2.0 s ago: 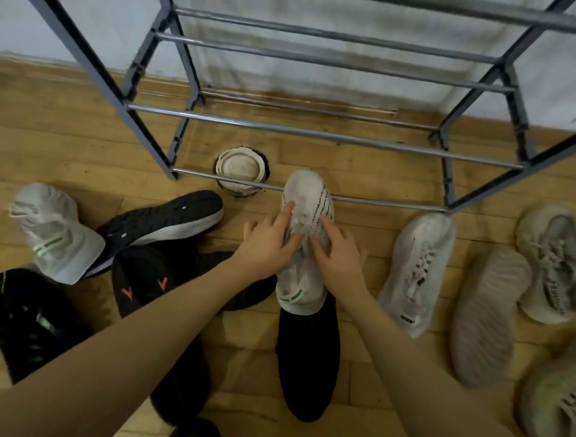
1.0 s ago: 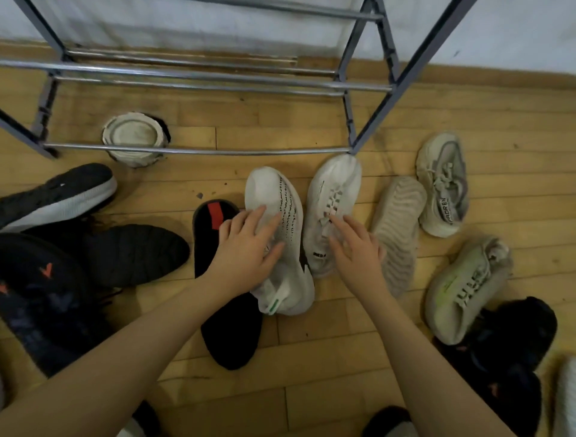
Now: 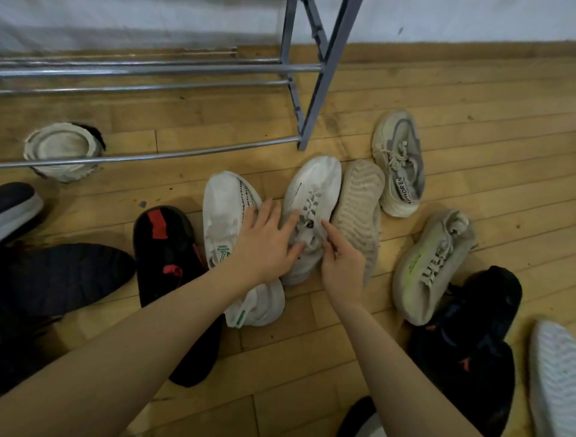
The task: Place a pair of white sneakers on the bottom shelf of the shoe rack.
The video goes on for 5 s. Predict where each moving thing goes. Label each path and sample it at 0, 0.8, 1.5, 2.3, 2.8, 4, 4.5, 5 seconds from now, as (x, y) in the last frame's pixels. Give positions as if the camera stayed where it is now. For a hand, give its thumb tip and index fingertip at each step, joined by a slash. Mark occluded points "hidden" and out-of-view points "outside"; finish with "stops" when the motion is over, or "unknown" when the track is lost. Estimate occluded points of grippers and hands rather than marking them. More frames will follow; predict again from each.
black sneaker with grey pattern: (59, 279) (59, 279) (45, 281) outside (56, 266) (101, 280) (96, 290) (96, 290)
black sneaker with green stripes and white sole: (13, 212) (13, 212) (13, 212) (13, 212) (13, 212) (13, 212) (13, 212) (30, 235)
left hand: (307, 237)/(297, 203) (271, 233)/(268, 213) (60, 295)/(45, 249) (4, 306)/(5, 242) (62, 290)/(75, 249) (64, 274)/(71, 245) outside outside
right hand: (327, 242)/(322, 219) (290, 227)/(291, 211) (69, 293)/(66, 238) (28, 287)/(18, 256) (77, 270)/(93, 238) (96, 248)/(98, 208) outside outside

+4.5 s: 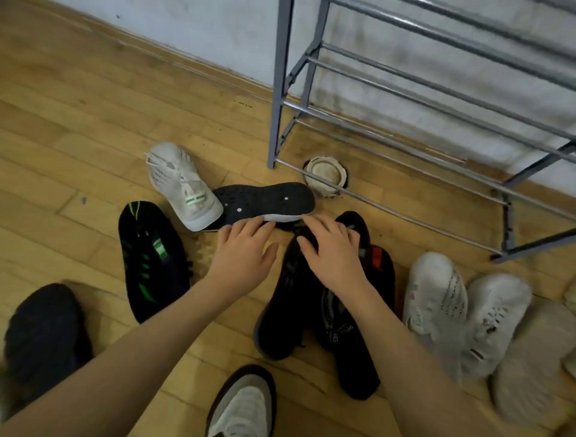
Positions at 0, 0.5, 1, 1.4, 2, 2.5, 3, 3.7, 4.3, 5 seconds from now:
black sneaker with green stripes and white sole: (259, 204) (266, 208) (273, 203) (305, 199) (344, 273) (334, 243) (335, 237) (287, 256) (276, 264) (276, 264)
left hand: (276, 245)/(273, 224) (262, 209)/(260, 178) (269, 209)/(267, 181) (314, 209)/(312, 176) (357, 286)/(347, 264) (327, 240)/(313, 204) (341, 247)/(315, 210) (294, 277)/(290, 251) (153, 271)/(135, 245) (119, 264)/(117, 238)
right hand: (300, 234)/(303, 212) (265, 210)/(274, 178) (287, 210)/(282, 184) (339, 211)/(337, 181) (379, 292)/(377, 273) (376, 244)/(374, 230) (382, 251)/(375, 236) (319, 276)/(315, 265) (184, 261)/(186, 241) (165, 257)/(163, 230)

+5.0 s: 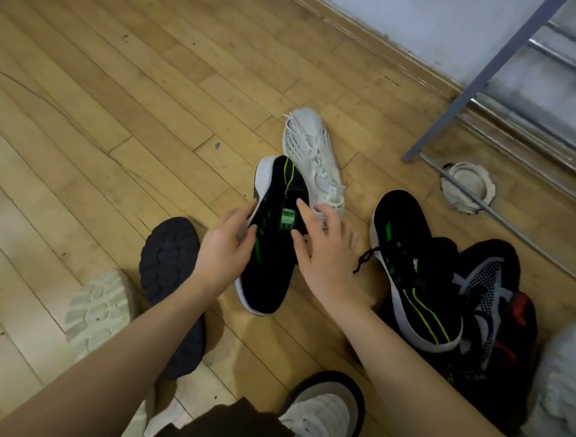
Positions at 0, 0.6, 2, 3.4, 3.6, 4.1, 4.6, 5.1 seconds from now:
black sneaker with green stripes and white sole: (416, 270) (416, 270) (425, 263) (504, 190) (501, 162) (493, 154) (492, 151) (494, 144)
black sneaker with green stripes and white sole: (273, 236) (329, 249) (555, 312) outside (575, 199) (547, 186) (546, 180) (543, 171)
left hand: (254, 223)/(257, 196) (328, 225)/(340, 194) (524, 337)/(501, 282) (508, 248)/(522, 226) (506, 210)/(512, 192) (473, 207)/(503, 172) (487, 194)/(505, 175) (494, 190)/(503, 171)
right hand: (296, 229)/(300, 201) (355, 208)/(347, 188) (535, 363)/(562, 328) (575, 276)/outside (561, 228)/(572, 206) (516, 210)/(539, 188) (505, 216)/(519, 193) (500, 206)/(511, 185)

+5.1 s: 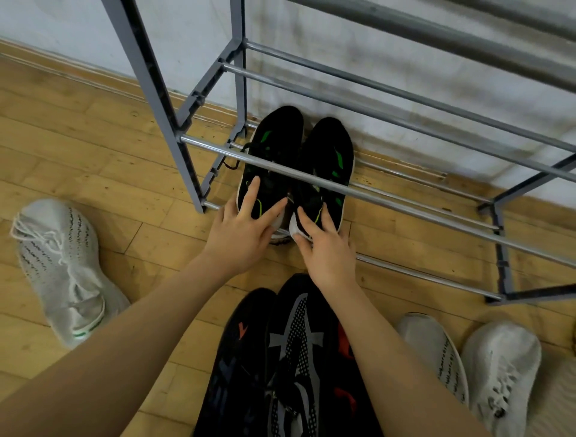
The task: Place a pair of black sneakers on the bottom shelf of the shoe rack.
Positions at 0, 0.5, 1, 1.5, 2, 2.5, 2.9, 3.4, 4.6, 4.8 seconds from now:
black sneaker with grey pattern: hidden hidden outside outside outside outside outside (369, 422) (387, 405) (395, 412)
left hand: (276, 223)/(282, 196) (172, 258)/(170, 225) outside outside outside outside/(111, 326) outside/(358, 338) (353, 402)/(336, 332) (383, 382)/(366, 318) (357, 392)/(348, 327)
right hand: (296, 232)/(300, 205) (231, 251)/(230, 222) outside outside outside (162, 388)/(155, 310) (425, 429)/(428, 348) (378, 389)/(361, 345) (411, 368)/(419, 328) (401, 411)/(399, 356)

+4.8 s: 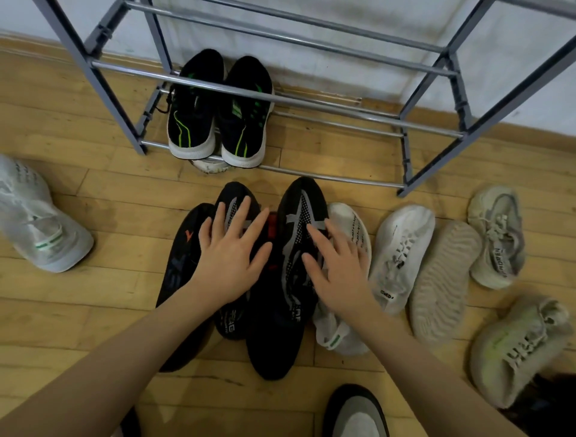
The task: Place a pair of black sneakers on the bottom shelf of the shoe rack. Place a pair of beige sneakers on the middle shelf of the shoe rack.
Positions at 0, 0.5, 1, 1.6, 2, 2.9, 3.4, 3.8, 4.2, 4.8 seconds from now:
black sneaker with grey pattern: (235, 261) (233, 256) (235, 250) (235, 247) (258, 207) (304, 118) (301, 127) (301, 122) (301, 127) (301, 127)
black sneaker with grey pattern: (300, 252) (302, 253) (306, 251) (307, 251) (339, 214) (349, 122) (345, 131) (342, 129) (341, 135) (341, 135)
beige sneaker with yellow marking: (444, 282) (444, 282) (444, 282) (444, 282) (444, 282) (444, 282) (444, 282) (444, 282) (444, 282) (422, 283)
left hand: (270, 243)/(266, 208) (261, 334)/(261, 274) (258, 311)/(259, 264) (263, 296)/(262, 258) (277, 276)/(284, 238) (314, 159)/(314, 145) (302, 184)/(307, 158) (302, 179)/(306, 154) (339, 194)/(335, 174) (451, 275)/(440, 260)
right hand: (304, 252)/(308, 222) (268, 317)/(274, 269) (291, 312)/(293, 265) (287, 303)/(290, 262) (318, 273)/(321, 233) (330, 156)/(336, 131) (334, 166)/(336, 140) (322, 168)/(325, 142) (373, 192)/(372, 181) (459, 284)/(484, 270)

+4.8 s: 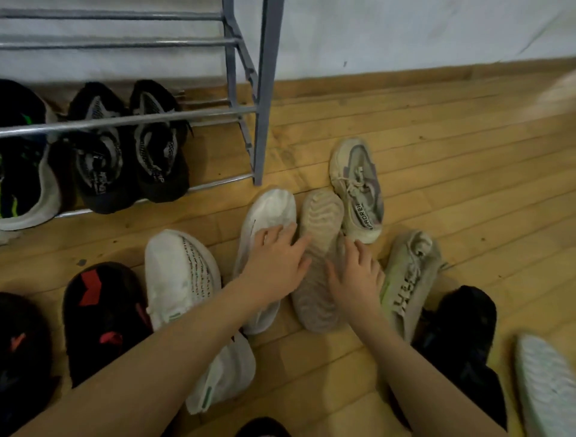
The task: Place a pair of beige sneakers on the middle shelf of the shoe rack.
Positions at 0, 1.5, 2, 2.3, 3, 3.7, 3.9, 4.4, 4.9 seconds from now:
beige sneaker with yellow marking: (318, 259) (307, 191) (243, 241) (251, 266) (263, 277) (266, 287) stops
beige sneaker with yellow marking: (410, 284) (410, 284) (410, 284) (410, 284) (410, 284) (410, 284) (395, 295) (392, 294) (387, 292)
left hand: (310, 256)/(305, 241) (293, 156)/(298, 124) (218, 272)/(204, 235) (238, 340)/(224, 282) (249, 280)/(246, 243) (377, 277)/(370, 264) (406, 265)/(401, 250) (420, 239)/(426, 222) (409, 229)/(402, 212)
right hand: (328, 257)/(348, 232) (335, 168)/(341, 131) (247, 272)/(259, 228) (264, 315)/(277, 273) (275, 269)/(279, 235) (400, 270)/(412, 254) (425, 266)/(443, 253) (427, 263)/(443, 240) (412, 252)/(419, 232)

